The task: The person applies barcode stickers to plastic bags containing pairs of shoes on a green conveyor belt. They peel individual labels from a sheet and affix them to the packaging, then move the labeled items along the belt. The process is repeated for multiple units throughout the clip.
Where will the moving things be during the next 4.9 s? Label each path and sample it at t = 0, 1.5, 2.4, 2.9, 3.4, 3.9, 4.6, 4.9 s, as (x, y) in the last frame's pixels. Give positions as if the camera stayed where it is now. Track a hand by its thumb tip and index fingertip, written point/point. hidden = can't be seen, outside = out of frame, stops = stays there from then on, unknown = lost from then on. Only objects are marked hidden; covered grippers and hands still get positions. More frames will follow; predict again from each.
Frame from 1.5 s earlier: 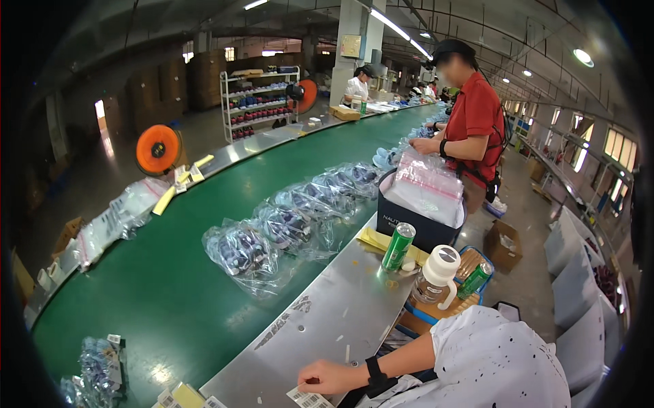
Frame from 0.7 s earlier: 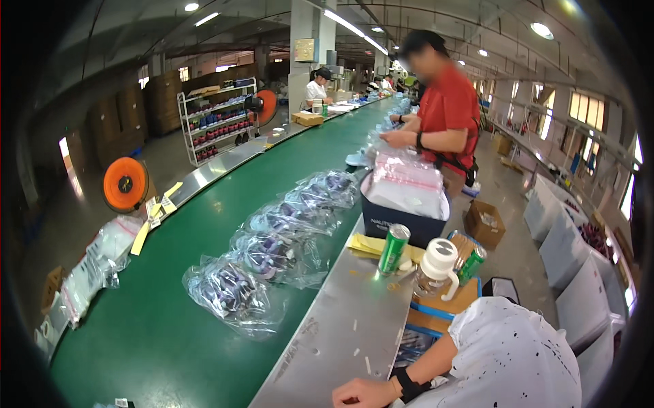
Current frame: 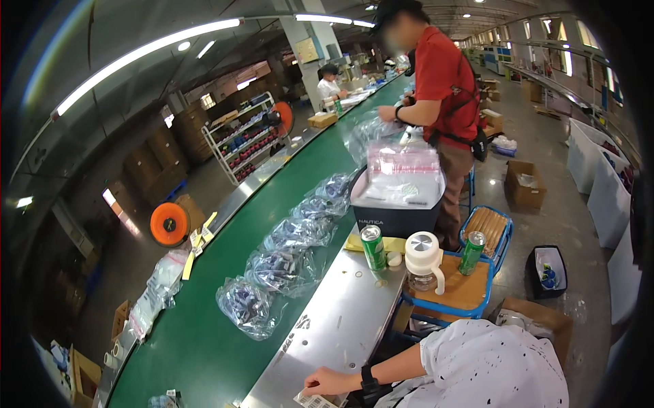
strip of barcode labels on yellow backing: (315, 401) hidden outside (298, 407) (293, 407) outside outside (298, 406)
bagged pair of blue shoes: (246, 306) (246, 306) (246, 306) (212, 358) (221, 367) (211, 369) (212, 375) (210, 374)
white barcode sticker: hidden hidden hidden (189, 323) (196, 322) (180, 311) (184, 333) (181, 331)
left hand: outside outside/(312, 403) outside/(263, 406) (293, 407)/(279, 402) stops
right hand: (304, 392)/(310, 390) (321, 395)/(319, 395) (228, 345)/(220, 333) (209, 348)/(201, 322) (199, 335)/(203, 320) (190, 321)/(188, 310) (184, 329)/(185, 327) (182, 327)/(180, 315)

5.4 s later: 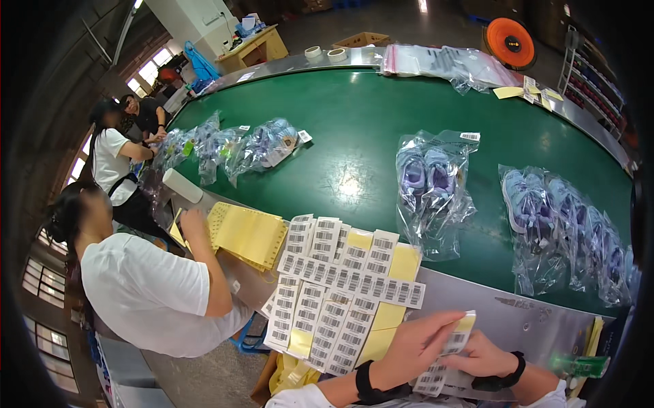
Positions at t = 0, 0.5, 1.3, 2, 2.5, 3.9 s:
strip of barcode labels on yellow backing: (447, 354) (471, 337) (480, 343) (494, 337) (496, 340) (505, 347)
bagged pair of blue shoes: (268, 145) (264, 143) (271, 142) (275, 167) (273, 172) (268, 169)
left hand: (449, 329)/(459, 310) (268, 177)/(266, 157) (272, 165)/(267, 152) (251, 175)/(256, 171) (247, 166)/(247, 171) (253, 189)/(248, 175)
right hand: (445, 367)/(437, 349) (479, 327)/(476, 323) (487, 336)/(484, 334) (496, 333)/(494, 334) (498, 334)/(497, 340) (507, 343)/(506, 346)

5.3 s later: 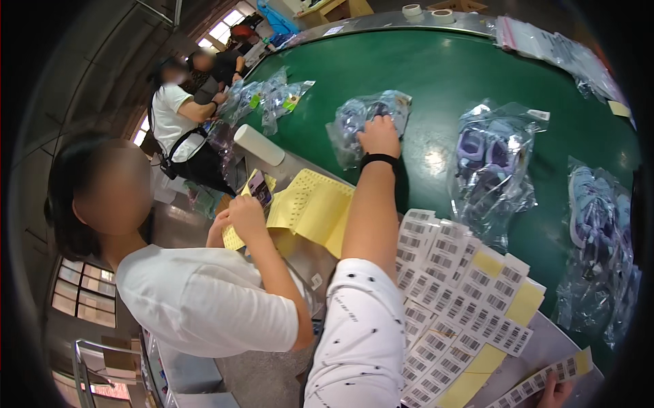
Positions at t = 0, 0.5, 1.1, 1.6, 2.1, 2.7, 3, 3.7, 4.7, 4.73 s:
strip of barcode labels on yellow backing: (542, 380) (536, 385) outside (513, 399) (513, 401) (519, 394) (523, 384) hidden (498, 381) (498, 381)
bagged pair of blue shoes: (370, 124) (310, 102) stops
bagged pair of blue shoes: (593, 240) (593, 240) (593, 240) (593, 240) (593, 240) (593, 240) (593, 240) (555, 164) (515, 165) (517, 165)
white barcode sticker: hidden hidden hidden hidden hidden (535, 373) hidden (629, 180) (604, 137) (607, 140)
left hand: (392, 135)/(388, 125) (530, 393)/(558, 352) outside/(547, 407) (519, 394)/(531, 378) (515, 380)/(525, 370) (518, 372)/(528, 346) (526, 368)/(532, 340) (503, 361)/(505, 340) (489, 374)/(502, 354) (490, 374)/(503, 354)
right hand: (552, 373)/(543, 381) (549, 378)/(547, 373) outside (509, 405)/(508, 400) (540, 388)/(542, 384) (536, 382)/(542, 381) (610, 321)/(611, 319) (554, 153)/(578, 142) (544, 141)/(561, 132) (544, 139)/(562, 130)

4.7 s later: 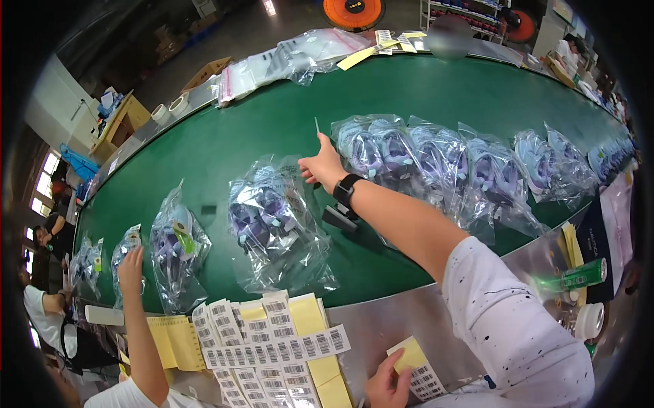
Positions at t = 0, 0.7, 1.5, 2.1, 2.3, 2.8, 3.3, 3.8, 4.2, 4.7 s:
strip of barcode labels on yellow backing: (417, 369) (415, 371) (418, 373) (388, 371) (365, 379) (400, 375) (396, 357) (420, 349) (421, 347) (422, 343)
bagged pair of blue shoes: (271, 219) (252, 221) (241, 226) stops
bagged pair of blue shoes: (376, 158) (376, 158) (376, 158) (317, 209) (320, 208) (320, 208) (320, 208) (286, 213) (281, 217) (269, 217)
white barcode sticker: (317, 125) (274, 154) (278, 172) (278, 172) (278, 172) (278, 172) hidden hidden hidden hidden
white barcode sticker: hidden hidden hidden hidden hidden hidden hidden (349, 106) (311, 140) (313, 149)
left hand: (403, 371)/(395, 352) (407, 373)/(398, 356) (403, 376)/(397, 360) (369, 361)/(348, 338) (336, 361)/(318, 343) (368, 349)/(361, 334) (361, 346)/(335, 323) (401, 343)/(385, 324) (401, 346)/(388, 328) (406, 341)/(395, 324)
right hand: (299, 165)/(318, 138) (289, 151)/(290, 153) (297, 133)/(292, 115) (309, 228)/(312, 207) (358, 355)/(369, 342) (396, 341)/(400, 334) (356, 221)/(358, 195) (331, 154)/(336, 123) (330, 177)/(308, 149) (313, 153)/(313, 147)

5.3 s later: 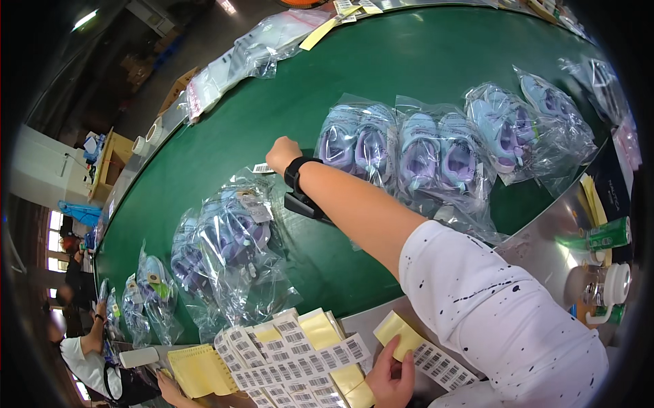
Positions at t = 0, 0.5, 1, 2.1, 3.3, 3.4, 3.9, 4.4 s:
strip of barcode labels on yellow backing: (427, 355) (389, 350) (423, 358) (427, 378) (423, 351) stops
bagged pair of blue shoes: (243, 243) (238, 249) (209, 290) stops
bagged pair of blue shoes: (358, 145) (358, 145) (327, 184) (318, 229) (281, 226) (280, 226) (291, 299) (291, 299)
bagged pair of blue shoes: (442, 158) (442, 158) (442, 158) (442, 158) (442, 158) (442, 158) (442, 158) (329, 202)
white barcode sticker: (263, 168) (249, 180) (226, 201) (226, 201) (226, 201) (226, 201) (226, 201) hidden
white barcode sticker: hidden hidden hidden (380, 347) (310, 154) (310, 155) (312, 154) hidden
left hand: (409, 355)/(397, 339) (413, 359)/(394, 343) (398, 344)/(385, 328) (384, 359)/(376, 350) (403, 357)/(386, 340) (403, 357)/(385, 340) (407, 353)/(388, 334) (408, 350)/(378, 332)
right hand: (272, 156)/(274, 156) (262, 168)/(261, 168) (299, 155)/(304, 142) (409, 358)/(410, 351) (317, 147)/(319, 139) (318, 145)/(318, 140) (318, 132)/(324, 119) (336, 227)/(319, 197)

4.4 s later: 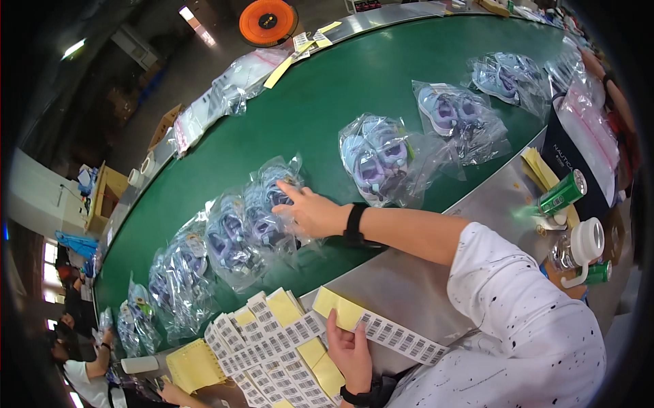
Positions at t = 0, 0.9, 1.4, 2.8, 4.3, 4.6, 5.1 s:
strip of barcode labels on yellow backing: (380, 327) (372, 327) (366, 335) (384, 335) (387, 341) (389, 334) (393, 330)
bagged pair of blue shoes: (278, 204) (275, 213) (260, 220) (253, 233) (227, 242) stops
bagged pair of blue shoes: (381, 158) (381, 158) (381, 158) (381, 158) (290, 215) (288, 227) (299, 199)
left hand: (363, 327)/(335, 312) (355, 329)/(338, 316) (338, 325)/(330, 316) (361, 329)/(346, 315) (356, 335)/(341, 322) (366, 324)/(350, 308) (371, 318)/(361, 305)
right hand: (293, 229)/(277, 206) (299, 173)/(302, 173) (332, 307)/(333, 302) (268, 169)/(271, 169) (309, 170)/(318, 165) (285, 179)/(285, 176) (326, 141)/(328, 140)

